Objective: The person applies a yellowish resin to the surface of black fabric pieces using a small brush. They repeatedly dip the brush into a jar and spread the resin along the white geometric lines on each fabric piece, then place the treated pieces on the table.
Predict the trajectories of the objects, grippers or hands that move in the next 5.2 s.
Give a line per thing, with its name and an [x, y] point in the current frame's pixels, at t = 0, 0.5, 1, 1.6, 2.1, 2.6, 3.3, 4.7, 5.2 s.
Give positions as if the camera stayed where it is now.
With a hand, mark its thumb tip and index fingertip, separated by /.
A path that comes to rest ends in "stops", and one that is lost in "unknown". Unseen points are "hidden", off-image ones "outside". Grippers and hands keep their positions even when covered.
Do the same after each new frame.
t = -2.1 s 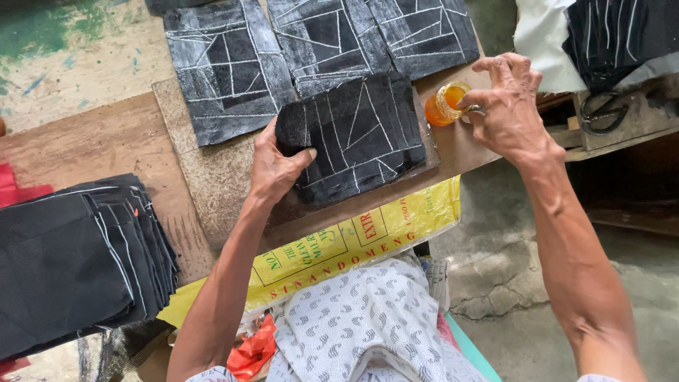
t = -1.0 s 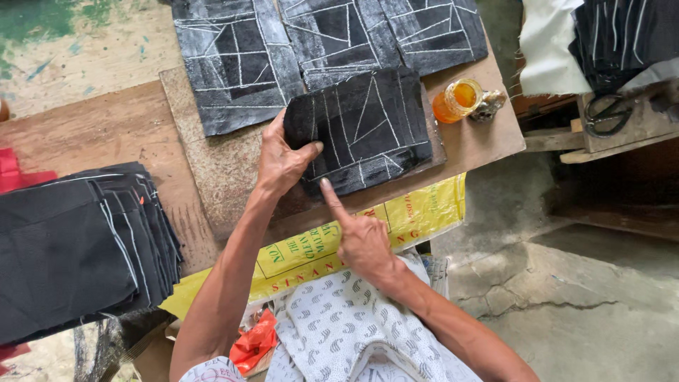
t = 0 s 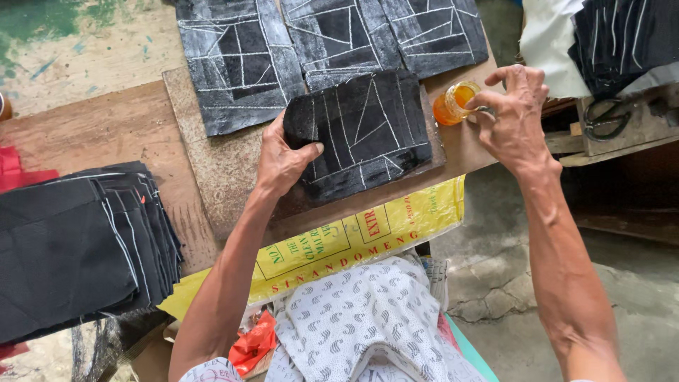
black fabric piece with white stitching: [360, 133] [359, 137] [360, 135] [355, 137] [348, 87] [110, 77] [142, 97] stops
black stitched fabric piece with white label: [53, 258] [53, 258] [53, 258] [53, 258] [53, 258] [53, 258] [53, 258] [53, 258] [16, 307]
left hand: [321, 147]/[318, 119] [321, 148]/[316, 118] [324, 150]/[319, 118] [342, 127]/[339, 86] [303, 72]/[349, 24] [85, 92]/[63, 48] [118, 106]/[95, 87] outside outside
right hand: [470, 120]/[470, 113] [399, 220]/[399, 161] [365, 225]/[354, 172] [350, 248]/[316, 197] [372, 240]/[343, 211] [391, 188]/[374, 148] [389, 182]/[371, 145] [225, 244]/[162, 225] [192, 276]/[136, 234]

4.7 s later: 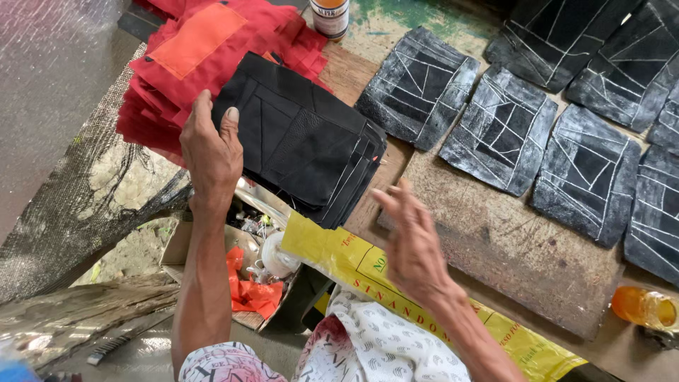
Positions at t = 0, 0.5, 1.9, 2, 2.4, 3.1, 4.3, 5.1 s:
black stitched fabric piece with white label: [289, 129] [285, 135] [547, 259] [547, 262] [555, 265] [554, 260] [563, 263] [562, 262]
left hand: [234, 109]/[207, 94] [261, 127]/[232, 82] [540, 262]/[574, 244] [542, 261]/[579, 241] [541, 263]/[587, 242] [538, 265]/[596, 230] [545, 260]/[609, 234] [544, 260]/[607, 233]
right hand: [394, 225]/[401, 180] [356, 220]/[376, 167] outside [675, 372]/[666, 333] [642, 361]/[632, 325] [678, 378]/[671, 336] [522, 364]/[575, 336] [535, 363]/[584, 332]

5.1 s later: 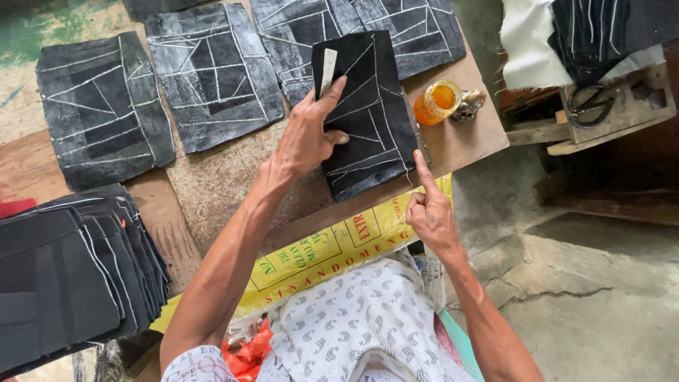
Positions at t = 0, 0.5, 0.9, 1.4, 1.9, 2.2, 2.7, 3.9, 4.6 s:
right hand: [417, 206]/[419, 150] [369, 227]/[346, 179] [368, 225]/[342, 176] [406, 211]/[400, 158] [461, 147]/[444, 132] [472, 120]/[441, 102] [491, 123]/[463, 119] [368, 236]/[338, 192] [394, 220]/[359, 177]

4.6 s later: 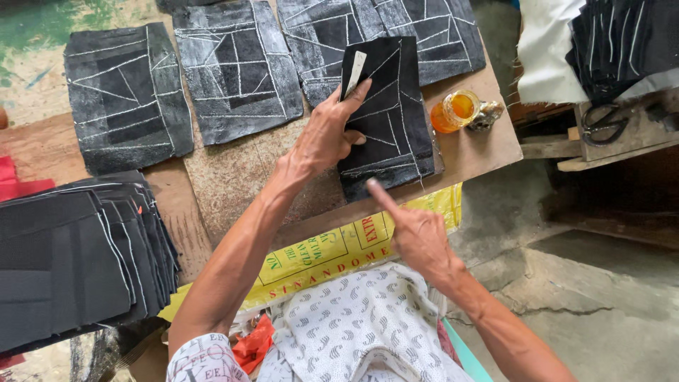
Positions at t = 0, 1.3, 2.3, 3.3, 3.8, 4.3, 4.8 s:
black stitched fabric piece with white label: [385, 118] [382, 113] [349, 131] [356, 141] [363, 140] stops
left hand: [357, 137]/[369, 78] [379, 92]/[366, 30] [299, 110]/[325, 82] [311, 155]/[308, 120] [317, 158]/[312, 121] [317, 160]/[310, 125] [318, 160]/[309, 126]
right hand: [404, 223]/[373, 179] [411, 225]/[384, 181] [487, 149]/[472, 95] [509, 133]/[481, 121] [425, 217]/[428, 160] [410, 215]/[421, 160] [344, 245]/[316, 201]

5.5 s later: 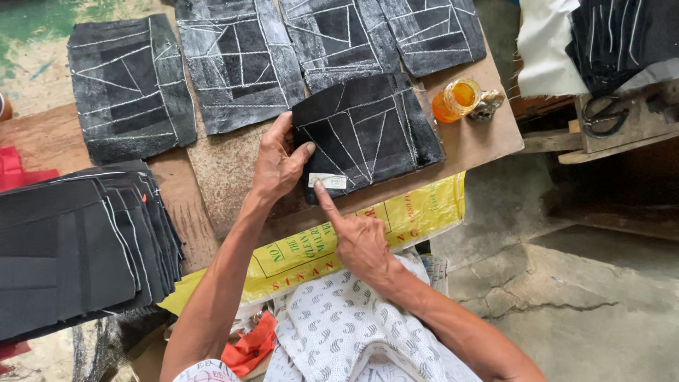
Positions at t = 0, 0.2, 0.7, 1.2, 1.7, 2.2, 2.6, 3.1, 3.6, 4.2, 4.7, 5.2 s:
left hand: [313, 147]/[312, 118] [314, 147]/[311, 118] [343, 112]/[331, 75] [347, 115]/[337, 79] [344, 124]/[340, 70] [338, 125]/[338, 83] [335, 122]/[337, 86] [334, 120]/[337, 84] [340, 121]/[342, 81] [335, 124]/[339, 85] [331, 126]/[332, 88] [342, 117]/[342, 76]
right hand: [349, 229]/[320, 182] [349, 236]/[315, 189] [379, 219]/[354, 186] [423, 211]/[402, 165] [477, 120]/[470, 111] [415, 209]/[417, 147] [355, 231]/[336, 181] [402, 211]/[389, 164] [422, 201]/[396, 187] [474, 115]/[476, 106] [398, 204]/[397, 139] [353, 241]/[313, 207]

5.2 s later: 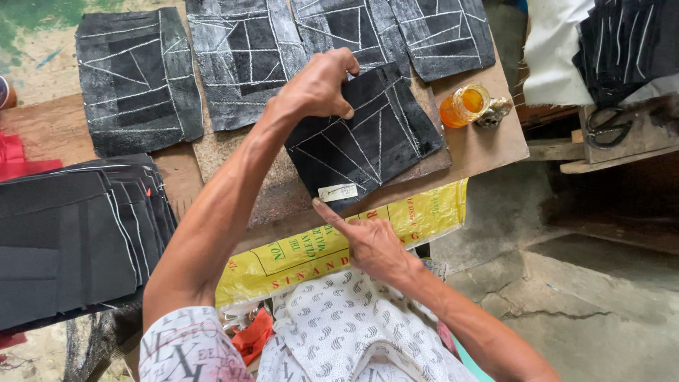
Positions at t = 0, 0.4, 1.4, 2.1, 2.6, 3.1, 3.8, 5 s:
black stitched fabric piece with white label: [363, 138] [366, 133] [375, 111] [375, 105] stops
left hand: [349, 114]/[350, 74] [349, 104]/[359, 70] [356, 119]/[348, 80] [350, 111]/[340, 87] stops
right hand: [355, 239]/[317, 203] [424, 200]/[403, 157] [506, 119]/[482, 95] [417, 218]/[425, 163] [410, 221]/[419, 160] [398, 223]/[387, 179] [418, 166]/[431, 103] [417, 159]/[422, 102]

